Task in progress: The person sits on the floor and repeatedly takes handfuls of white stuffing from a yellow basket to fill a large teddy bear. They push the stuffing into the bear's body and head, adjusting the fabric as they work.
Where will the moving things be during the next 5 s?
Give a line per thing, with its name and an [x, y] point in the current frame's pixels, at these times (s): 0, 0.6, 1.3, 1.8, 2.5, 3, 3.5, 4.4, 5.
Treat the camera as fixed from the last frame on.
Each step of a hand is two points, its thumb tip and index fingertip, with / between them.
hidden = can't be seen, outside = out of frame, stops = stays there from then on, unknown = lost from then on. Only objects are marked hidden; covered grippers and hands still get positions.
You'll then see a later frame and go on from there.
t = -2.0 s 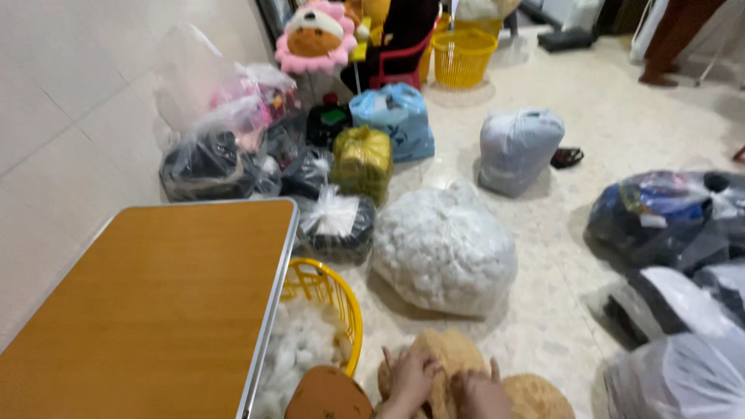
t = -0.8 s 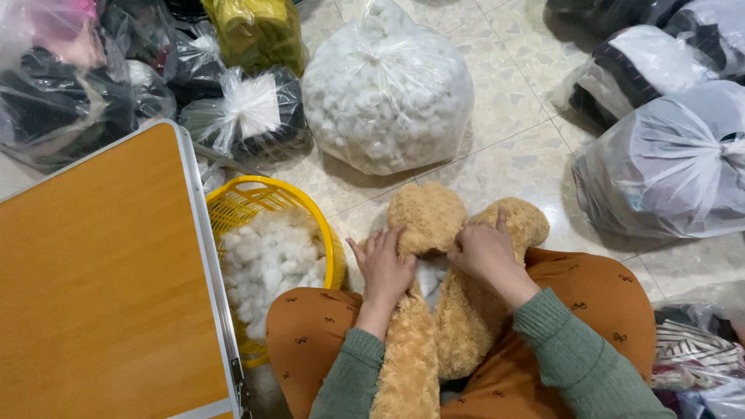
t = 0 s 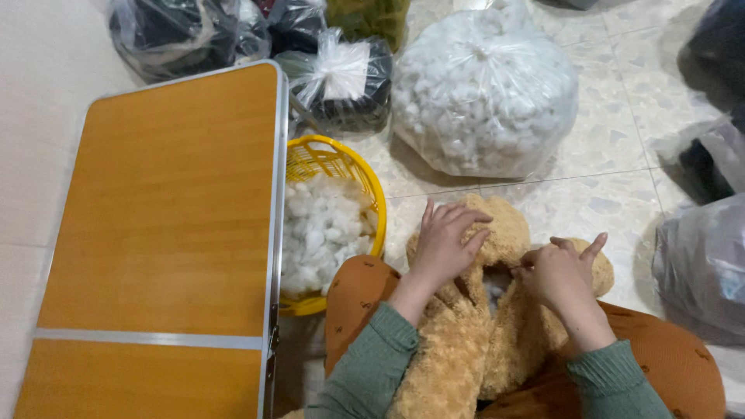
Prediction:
tan teddy bear: [483, 320] [501, 313] [519, 308] [524, 313] [525, 314] [524, 302] [521, 299] [496, 315] [481, 319]
yellow basket of stuffing: [324, 223] [323, 224] [380, 204] [381, 204] [410, 156] outside [524, 32] [527, 65] [526, 73]
left hand: [488, 232]/[487, 222] [404, 200]/[371, 182] [460, 239]/[477, 229] [355, 261]/[312, 271] [394, 247]/[392, 240] [471, 129]/[479, 125] [478, 130]/[482, 127] [484, 194]/[437, 171] [483, 232]/[487, 179]
right hand: [524, 274]/[524, 267] [526, 277]/[530, 273] [538, 285]/[543, 279] [551, 285]/[555, 283] [564, 278]/[565, 276] [563, 265]/[570, 264] [552, 260]/[562, 259] [532, 243]/[539, 242] [535, 246]/[541, 239]

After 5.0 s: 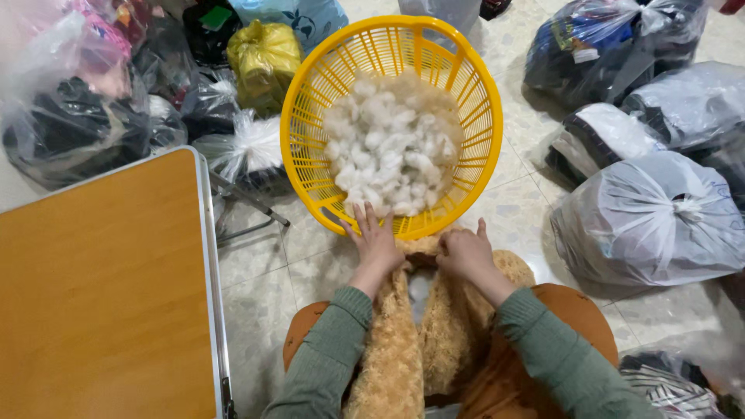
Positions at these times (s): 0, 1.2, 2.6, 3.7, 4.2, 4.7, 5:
tan teddy bear: [417, 332] hidden [427, 298] [429, 310] [433, 314] stops
yellow basket of stuffing: [391, 129] [380, 155] [387, 139] stops
handful of white stuffing: hidden hidden [410, 200] [431, 223] [431, 232] [439, 228] [426, 235]
left hand: [399, 256]/[391, 212] [362, 202]/[357, 177] [390, 199]/[390, 189] [420, 236]/[429, 224] [434, 259]/[439, 253] [429, 261]/[436, 242] [422, 260]/[409, 225]
right hand: [441, 257]/[445, 250] [436, 232]/[433, 231] [444, 238]/[439, 224] [443, 244]/[449, 215] [457, 242]/[453, 207] [454, 244]/[450, 217] [458, 246]/[452, 218]

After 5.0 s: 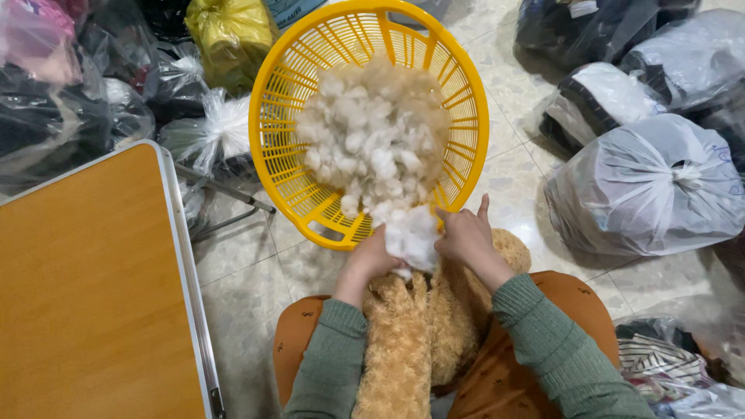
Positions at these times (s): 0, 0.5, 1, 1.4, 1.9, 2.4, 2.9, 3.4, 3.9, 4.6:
handful of white stuffing: [411, 236] [424, 229] [418, 229] [400, 229] [417, 251] [421, 261] hidden hidden hidden hidden
left hand: [407, 264]/[391, 225] [423, 258]/[425, 237] [393, 226]/[395, 208] [399, 239]/[382, 203] [406, 237]/[410, 239] [405, 261]/[417, 249] [406, 243]/[406, 217] [422, 261]/[422, 236] [427, 255]/[423, 225] [346, 221]/[344, 222]
right hand: [446, 245]/[439, 213] [444, 244]/[440, 206] [428, 260]/[437, 201] [429, 257]/[414, 248] [435, 247]/[427, 222] [438, 247]/[444, 251] [435, 249]/[437, 245] [440, 247]/[444, 243] [444, 251]/[438, 238] [446, 257]/[447, 248]

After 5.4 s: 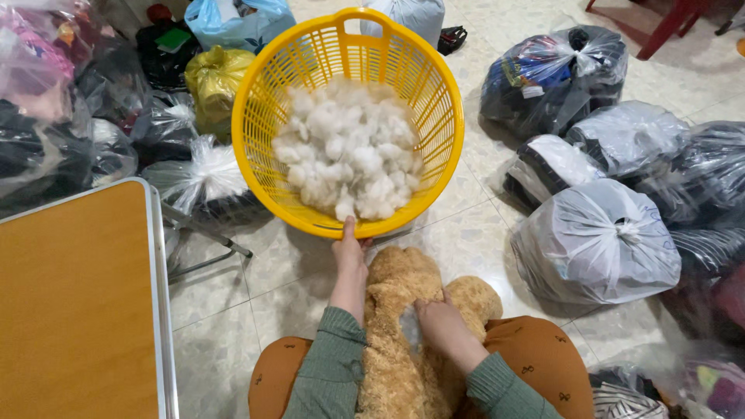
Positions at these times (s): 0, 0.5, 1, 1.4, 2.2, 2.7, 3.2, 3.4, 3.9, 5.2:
tan teddy bear: [414, 343] [415, 348] [416, 353] [415, 354] [420, 341] [421, 340] [416, 347] [414, 349] [401, 370] [396, 373]
yellow basket of stuffing: [348, 125] [352, 134] [348, 145] [349, 147] [348, 119] [359, 127] stops
left hand: [351, 220]/[357, 223] [352, 217]/[356, 222] [344, 236]/[339, 241] [340, 242]/[323, 265] [372, 211]/[372, 207] [373, 218]/[382, 220] [395, 236]/[365, 233] [415, 268]/[386, 236] [389, 322]/[377, 271] [387, 316]/[375, 274]
right hand: [428, 325]/[423, 312] [431, 316]/[427, 306] [429, 311]/[436, 290] [427, 312]/[435, 291] [429, 311]/[435, 292] [430, 311]/[433, 295] [428, 311]/[439, 295] [427, 313]/[439, 309] [415, 313]/[428, 316] [414, 306]/[414, 287]

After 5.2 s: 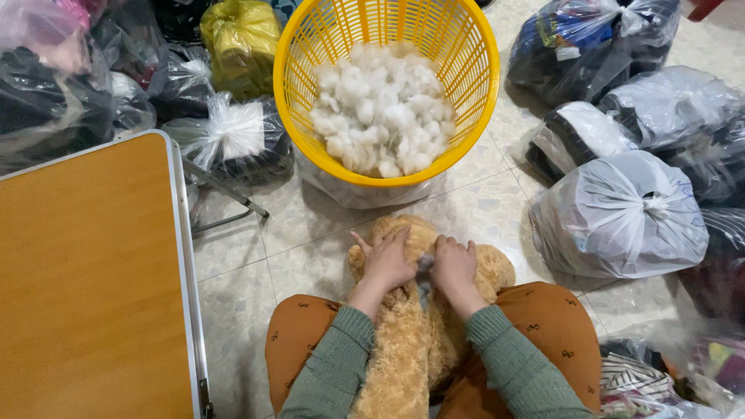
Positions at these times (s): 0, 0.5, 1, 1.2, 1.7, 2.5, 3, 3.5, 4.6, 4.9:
left hand: [416, 266]/[406, 225] [396, 229]/[398, 222] [403, 261]/[385, 217] [399, 246]/[398, 209] [391, 265]/[385, 220] [410, 264]/[408, 215] [399, 260]/[403, 219] [419, 282]/[409, 221] [400, 253]/[396, 220] [404, 259]/[397, 208]
right hand: [439, 261]/[440, 244] [413, 268]/[409, 258] [424, 274]/[439, 232] [434, 259]/[445, 212] [433, 270]/[458, 229] [426, 262]/[449, 234] [439, 273]/[447, 242] [438, 264]/[454, 249] [432, 288]/[424, 236] [435, 284]/[455, 231]

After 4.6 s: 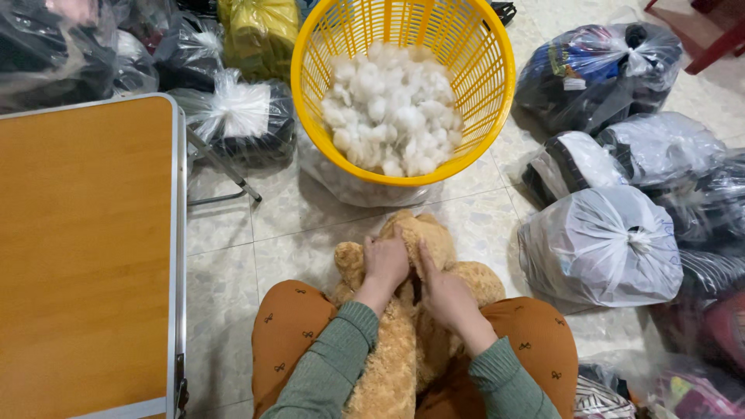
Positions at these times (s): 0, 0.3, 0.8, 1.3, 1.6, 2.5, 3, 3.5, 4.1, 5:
left hand: [398, 250]/[398, 217] [403, 256]/[402, 204] [410, 252]/[418, 214] [405, 253]/[409, 225] [407, 250]/[412, 234] [403, 263]/[407, 257] [411, 276]/[420, 255] [400, 255]/[392, 229] [403, 267]/[409, 247] [404, 254]/[422, 232]
right hand: [429, 287]/[427, 235] [433, 282]/[457, 232] [435, 271]/[450, 224] [436, 262]/[444, 247] [435, 258]/[439, 243] [425, 279]/[439, 243] [438, 275]/[453, 239] [438, 281]/[457, 243] [441, 276]/[460, 236] [439, 278]/[436, 249]

